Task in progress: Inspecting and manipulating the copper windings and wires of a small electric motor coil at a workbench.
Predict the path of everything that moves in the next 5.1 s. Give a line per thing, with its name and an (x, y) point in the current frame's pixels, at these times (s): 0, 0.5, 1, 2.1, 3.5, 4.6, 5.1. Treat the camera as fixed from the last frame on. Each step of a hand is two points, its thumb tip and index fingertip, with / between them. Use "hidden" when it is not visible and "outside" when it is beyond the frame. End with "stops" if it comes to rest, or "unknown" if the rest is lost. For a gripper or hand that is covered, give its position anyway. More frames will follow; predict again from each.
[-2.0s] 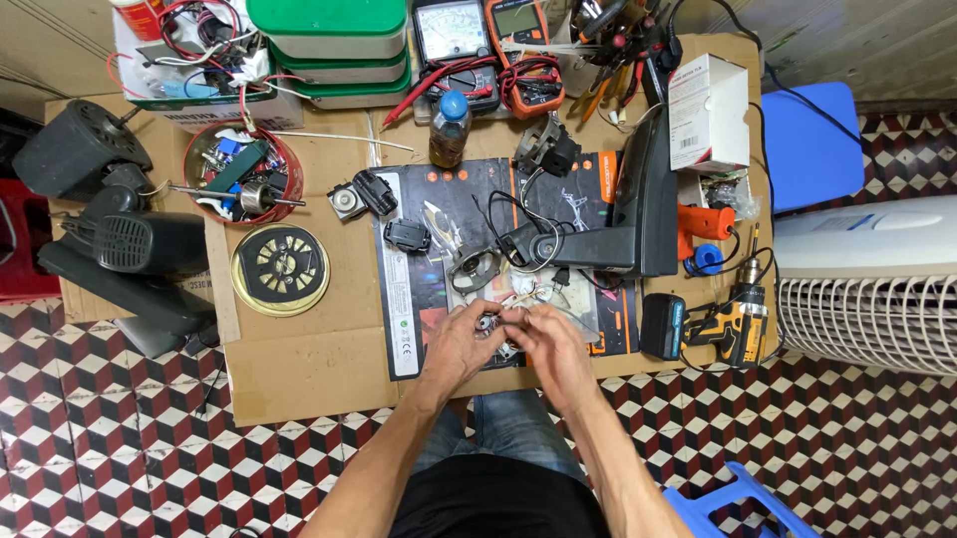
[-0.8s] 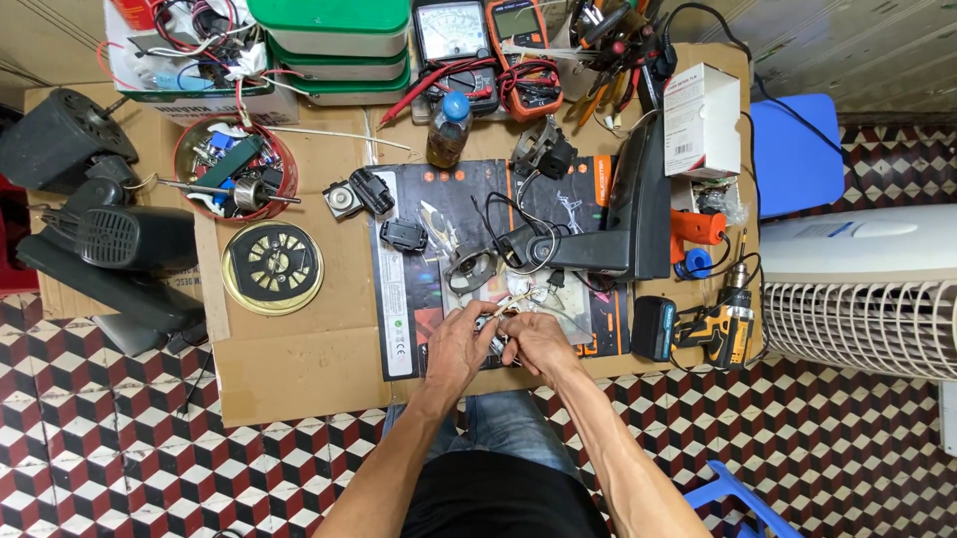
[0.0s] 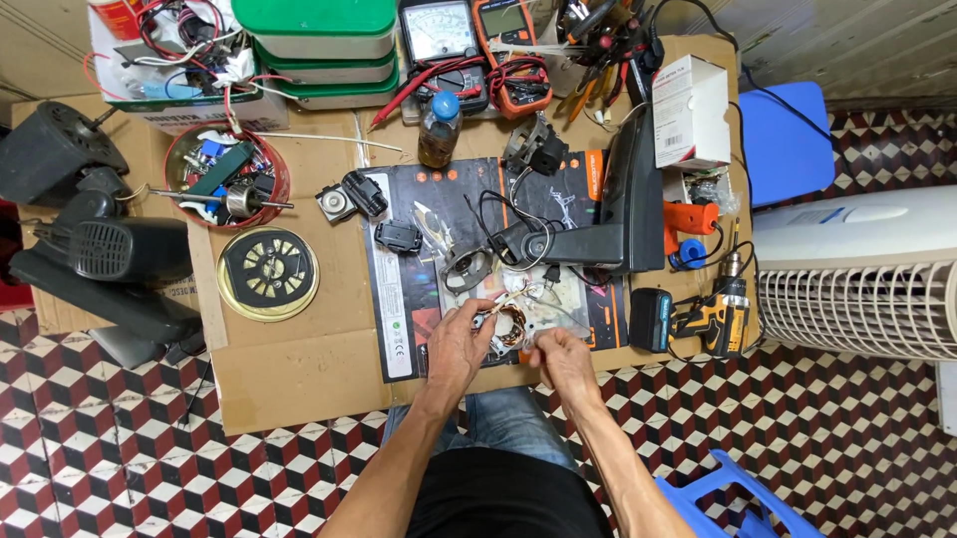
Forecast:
left hand: (493, 318)/(488, 306) (490, 319)/(485, 305) (494, 317)/(487, 304) (500, 315)/(492, 311) (505, 329)/(491, 312) (486, 310)/(474, 297) (498, 324)/(496, 325)
right hand: (542, 338)/(534, 343) (564, 316)/(553, 314) (517, 304)/(519, 303) (514, 318)/(514, 326) (524, 340)/(527, 349) (544, 338)/(526, 331) (549, 335)/(529, 329)

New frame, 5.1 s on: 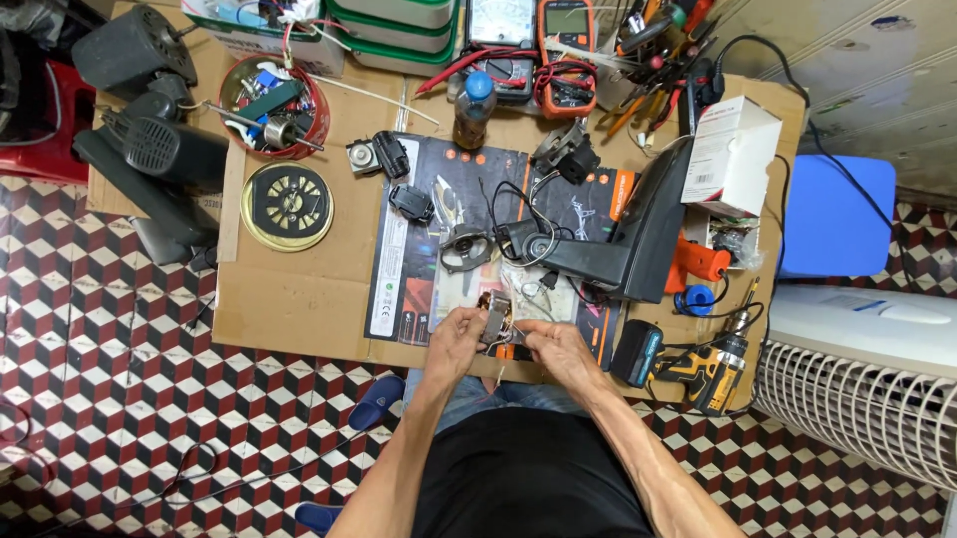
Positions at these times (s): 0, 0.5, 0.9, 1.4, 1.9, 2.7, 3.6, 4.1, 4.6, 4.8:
small motor stator with copper windings and lead wires: (495, 318) (489, 320) (483, 319) (492, 327) (488, 326) (483, 329) (480, 318) (477, 318) stops
left hand: (485, 315)/(485, 316) (503, 330)/(499, 329) (499, 327)/(493, 327) (490, 310)/(492, 327) (486, 309)/(495, 318) (482, 318)/(491, 324) (465, 312)/(494, 304) (465, 338)/(451, 310) (473, 339)/(477, 301) (467, 332)/(469, 300)
right hand: (529, 340)/(514, 329) (519, 337)/(508, 326) (512, 332)/(504, 321) (521, 329)/(510, 318) (515, 318)/(523, 322) (517, 320)/(524, 324) (491, 332)/(488, 317) (498, 340)/(486, 315) (486, 340)/(484, 318) (476, 339)/(475, 320)

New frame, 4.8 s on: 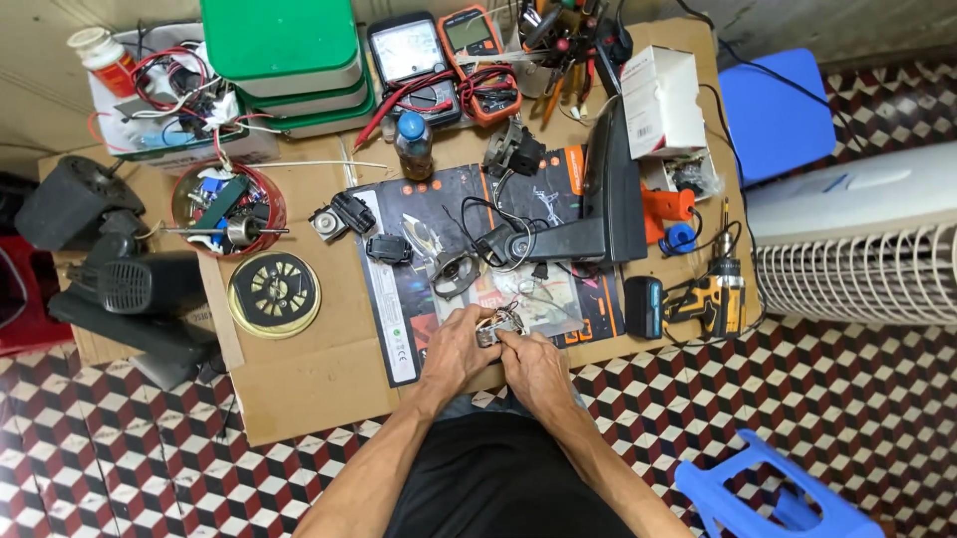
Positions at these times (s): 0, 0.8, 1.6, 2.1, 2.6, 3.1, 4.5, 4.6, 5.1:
left hand: (496, 343)/(486, 312) (487, 319)/(490, 321) (477, 318)/(482, 315) (480, 319)/(484, 317) (481, 322)/(485, 321) (482, 325)/(486, 325) stops
right hand: (507, 347)/(499, 330) (501, 353)/(495, 329) (557, 345)/(559, 323) (576, 324)/(569, 310) (501, 341)/(518, 327) (495, 344)/(512, 338) (503, 331)/(501, 332) stops

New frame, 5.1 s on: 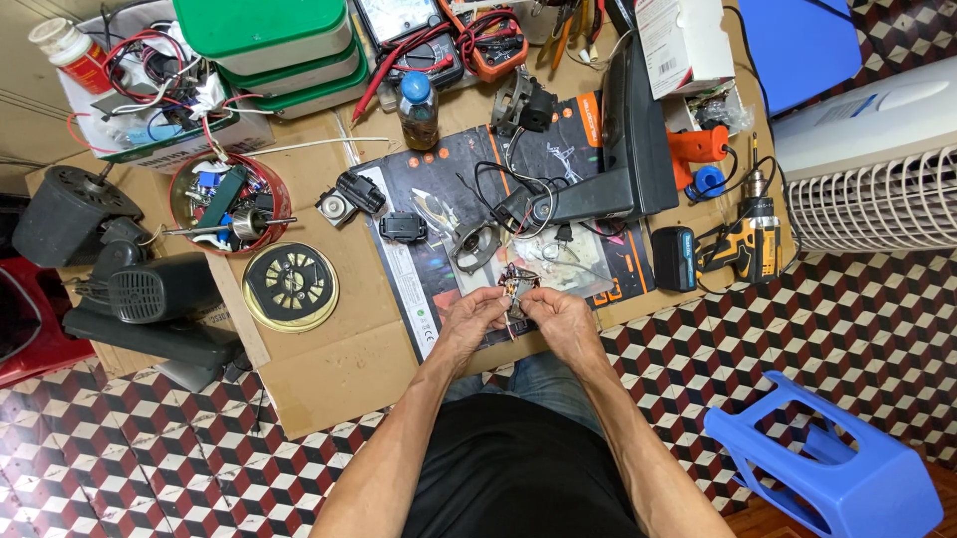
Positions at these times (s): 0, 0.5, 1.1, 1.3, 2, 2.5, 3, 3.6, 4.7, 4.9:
right hand: (524, 302)/(521, 302) (515, 307)/(508, 309) (516, 308)/(510, 310) (521, 305)/(514, 307) (534, 288)/(527, 300) (522, 278)/(519, 290) (539, 306)/(532, 314) (533, 307)/(527, 316) stops

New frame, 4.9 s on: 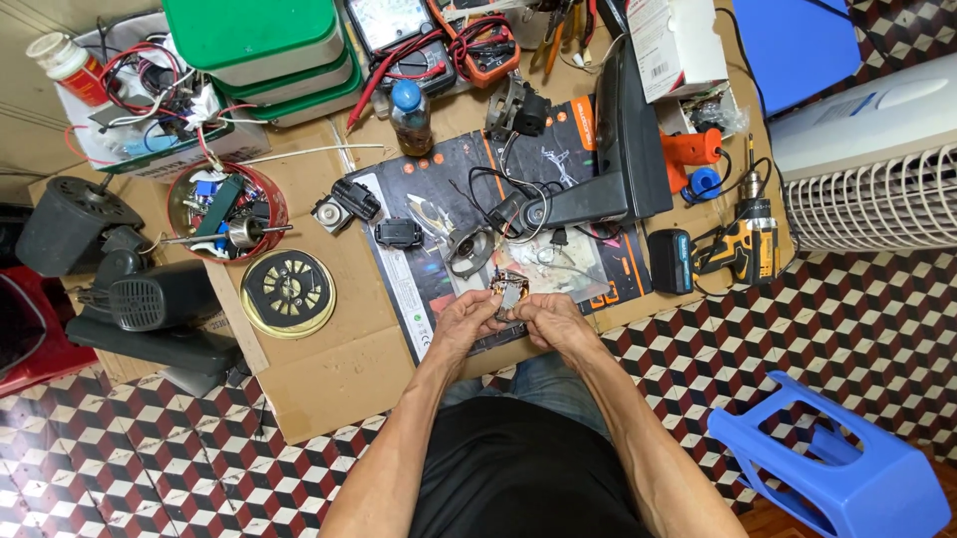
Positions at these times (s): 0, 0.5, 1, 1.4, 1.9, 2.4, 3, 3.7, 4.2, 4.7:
small motor stator with copper windings and lead wires: (508, 294) (511, 292) (510, 294) (510, 296) (510, 297) (514, 295) (515, 295) (501, 317) stops
left hand: (497, 300)/(500, 297) (492, 297)/(497, 296) (492, 297)/(496, 296) (495, 299)/(498, 298) (498, 297)/(499, 297) (505, 297)/(493, 282) (503, 295)/(483, 274) (510, 296)/(520, 292) (504, 284)/(516, 287) (496, 271)/(507, 266)
right hand: (518, 310)/(512, 319) (569, 325)/(566, 327) (595, 318)/(582, 320) (601, 312)/(594, 316) (591, 305)/(587, 303) (573, 295)/(568, 295) (547, 288)/(541, 295) (557, 273)/(549, 261) (566, 284)/(558, 272) (592, 319)/(586, 315)

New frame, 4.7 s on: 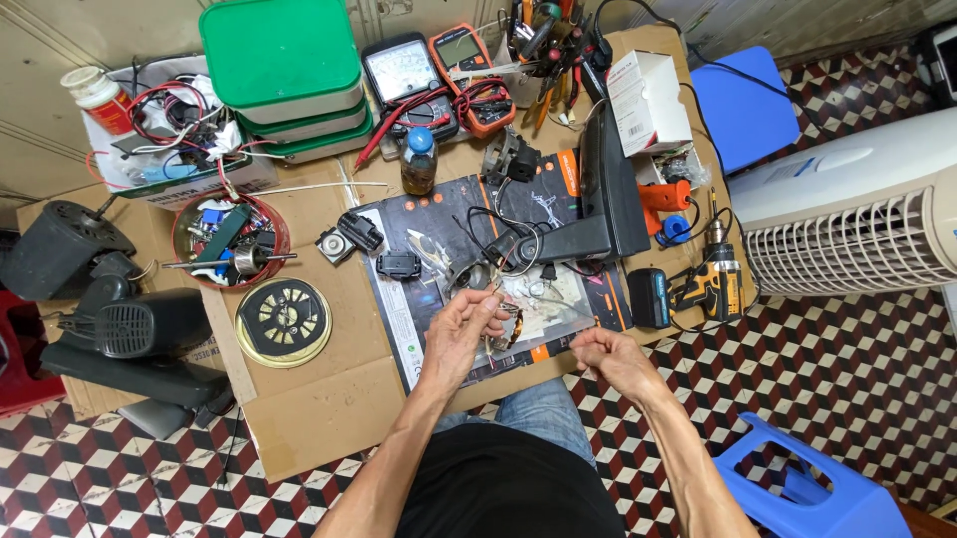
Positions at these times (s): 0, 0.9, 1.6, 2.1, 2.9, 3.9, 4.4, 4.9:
left hand: (492, 300)/(501, 297) (496, 310)/(506, 308) (519, 316)/(525, 310) (526, 323)/(526, 316) (531, 320)/(535, 307) (522, 286)/(528, 283) (538, 304)/(542, 310) (545, 321)/(543, 327)
right hand: (577, 353)/(572, 350) (494, 325)/(488, 322) (529, 308)/(527, 303) (546, 298)/(539, 301) (549, 291)/(542, 294) (573, 295)/(569, 274) (560, 296)/(549, 287) (557, 302)/(547, 304)

